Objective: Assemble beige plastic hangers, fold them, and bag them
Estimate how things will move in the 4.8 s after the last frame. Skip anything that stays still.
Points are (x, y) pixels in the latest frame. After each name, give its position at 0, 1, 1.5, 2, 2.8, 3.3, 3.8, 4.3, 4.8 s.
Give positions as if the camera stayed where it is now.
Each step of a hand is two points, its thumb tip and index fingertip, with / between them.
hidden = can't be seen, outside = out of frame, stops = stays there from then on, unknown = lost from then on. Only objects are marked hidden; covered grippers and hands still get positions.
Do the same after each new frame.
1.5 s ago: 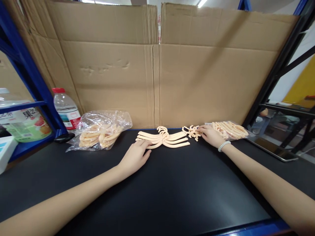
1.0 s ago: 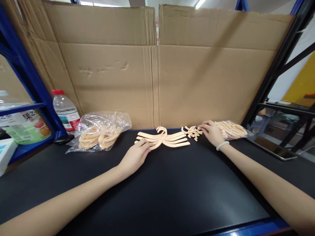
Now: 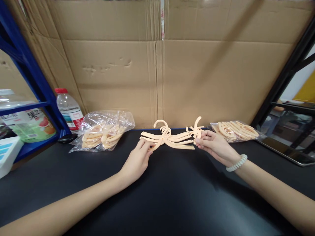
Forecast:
beige plastic hanger body: (164, 138) (166, 141) (166, 142) (166, 141) (164, 139) (157, 139) (163, 142) (166, 159) (167, 158)
small beige hanger end piece: (197, 128) (201, 142) (201, 142) (201, 140) (203, 136) (205, 132) (207, 137) (214, 159) (214, 158)
left hand: (151, 150)/(156, 149) (151, 151)/(157, 150) (151, 152)/(157, 150) (151, 152)/(157, 151) (151, 152)/(157, 151) (151, 149)/(155, 146) (146, 151)/(147, 152) (150, 165)/(149, 170) (138, 163)/(137, 165)
right hand: (196, 140)/(200, 138) (195, 147)/(199, 148) (193, 148)/(200, 147) (191, 147)/(198, 145) (191, 145)/(199, 143) (197, 136)/(196, 135) (208, 137)/(207, 140) (215, 159)/(216, 159) (214, 159)/(218, 158)

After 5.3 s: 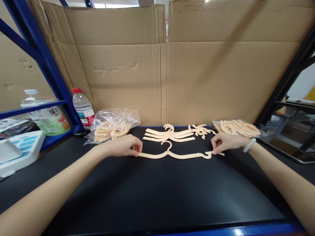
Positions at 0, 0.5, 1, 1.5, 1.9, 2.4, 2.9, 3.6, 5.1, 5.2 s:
beige plastic hanger body: (168, 138) (168, 138) (168, 138) (168, 138) (168, 138) (168, 138) (168, 138) (169, 138) (168, 124) (169, 125)
left hand: (138, 155)/(139, 157) (138, 155)/(138, 157) (138, 155)/(138, 156) (139, 155)/(139, 156) (146, 144)/(144, 144) (146, 141)/(148, 140) (147, 141)/(149, 139) (149, 139)/(151, 139) (149, 135)/(143, 136) (149, 136)/(143, 137)
right hand: (212, 154)/(217, 153) (211, 153)/(216, 151) (209, 150)/(218, 149) (209, 149)/(217, 149) (206, 145)/(212, 145) (201, 140)/(197, 138) (197, 142)/(193, 139) (212, 131)/(208, 130) (209, 124)/(208, 126) (205, 128)/(205, 128)

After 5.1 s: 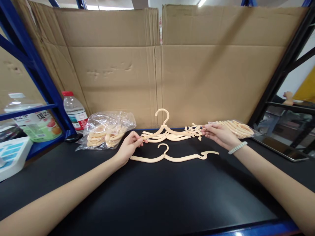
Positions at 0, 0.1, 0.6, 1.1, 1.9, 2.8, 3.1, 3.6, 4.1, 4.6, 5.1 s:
beige plastic hanger body: (164, 127) (165, 128) (166, 134) (166, 136) (167, 136) (166, 135) (169, 144) (166, 156) (165, 158) stops
small beige hanger end piece: (205, 128) (204, 131) (203, 132) (199, 134) (201, 135) (203, 129) (208, 130) (208, 141) (209, 154) (209, 156) hidden
left hand: (145, 139)/(139, 140) (145, 139)/(139, 140) (146, 140)/(140, 141) (147, 141)/(140, 142) (147, 142)/(141, 142) (149, 143)/(148, 143) (147, 148)/(145, 148) (143, 162)/(138, 166) (141, 164)/(138, 168) (141, 166)/(139, 166) (147, 166)/(146, 164)
right hand: (205, 126)/(204, 127) (201, 130)/(201, 130) (195, 134)/(196, 133) (195, 136)/(197, 137) (193, 138)/(200, 139) (197, 131)/(198, 133) (203, 133)/(205, 135) (207, 143)/(208, 143) (211, 157)/(213, 155) (208, 156)/(211, 154) (187, 167)/(185, 161)

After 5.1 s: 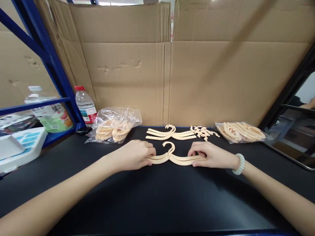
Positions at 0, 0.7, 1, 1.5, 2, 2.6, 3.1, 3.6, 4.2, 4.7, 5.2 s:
left hand: (152, 162)/(151, 160) (156, 157)/(157, 157) (156, 158)/(157, 157) (153, 156)/(156, 157) (153, 157)/(155, 157) (153, 159)/(156, 156) (146, 143)/(150, 140) (146, 140)/(151, 138) (147, 139)/(152, 139) (147, 137)/(152, 137) (151, 138)/(154, 136)
right hand: (192, 166)/(190, 160) (193, 159)/(193, 155) (192, 158)/(193, 155) (192, 158)/(193, 154) (192, 157)/(193, 155) (192, 155)/(192, 153) (204, 137)/(202, 139) (207, 136)/(204, 139) (203, 136)/(203, 141) (215, 131)/(212, 133) (211, 137)/(205, 134)

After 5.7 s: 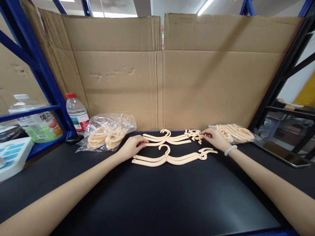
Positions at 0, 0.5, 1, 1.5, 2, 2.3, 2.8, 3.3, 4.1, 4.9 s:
small beige hanger end piece: (202, 136) (206, 128) (206, 130) (203, 135) (197, 136) (197, 137) (197, 139) (198, 138) (203, 131) (206, 131)
left hand: (146, 144)/(148, 144) (142, 142)/(148, 142) (137, 141)/(142, 142) (138, 143)/(142, 143) (140, 144)/(144, 144) (140, 144)/(144, 144) (139, 145)/(144, 145) (139, 145)/(144, 145) (141, 145)/(146, 145) (139, 146)/(136, 151)
right hand: (202, 135)/(200, 136) (207, 129)/(208, 126) (204, 132)/(201, 130) (203, 136)/(202, 139) (192, 140)/(195, 142) (193, 141)/(195, 141) (193, 144)/(199, 143) (194, 145)/(200, 142) (192, 141)/(199, 140) (205, 131)/(203, 131)

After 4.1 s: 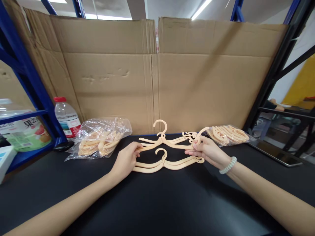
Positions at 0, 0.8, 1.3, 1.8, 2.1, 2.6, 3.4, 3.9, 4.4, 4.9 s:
beige plastic hanger body: (162, 140) (159, 143) (164, 169) (164, 168) (163, 168) (165, 164) (165, 162) stops
small beige hanger end piece: (200, 134) (203, 134) (207, 159) (205, 159) (205, 158) (205, 155) stops
left hand: (136, 151)/(142, 151) (134, 153)/(132, 157) (132, 172)/(132, 179) (135, 176)/(135, 179) (152, 178)/(156, 163) (154, 171)/(157, 160) (156, 173)/(158, 158) (167, 184)/(165, 162) (166, 193)/(178, 183) (166, 193)/(177, 187)
right hand: (189, 145)/(196, 144) (202, 134)/(199, 134) (207, 161)/(206, 159) (206, 158)/(207, 157) (182, 159)/(175, 151) (173, 173)/(170, 155) (172, 169)/(170, 153) (172, 169)/(171, 152) (175, 173)/(167, 168) (176, 188)/(176, 191)

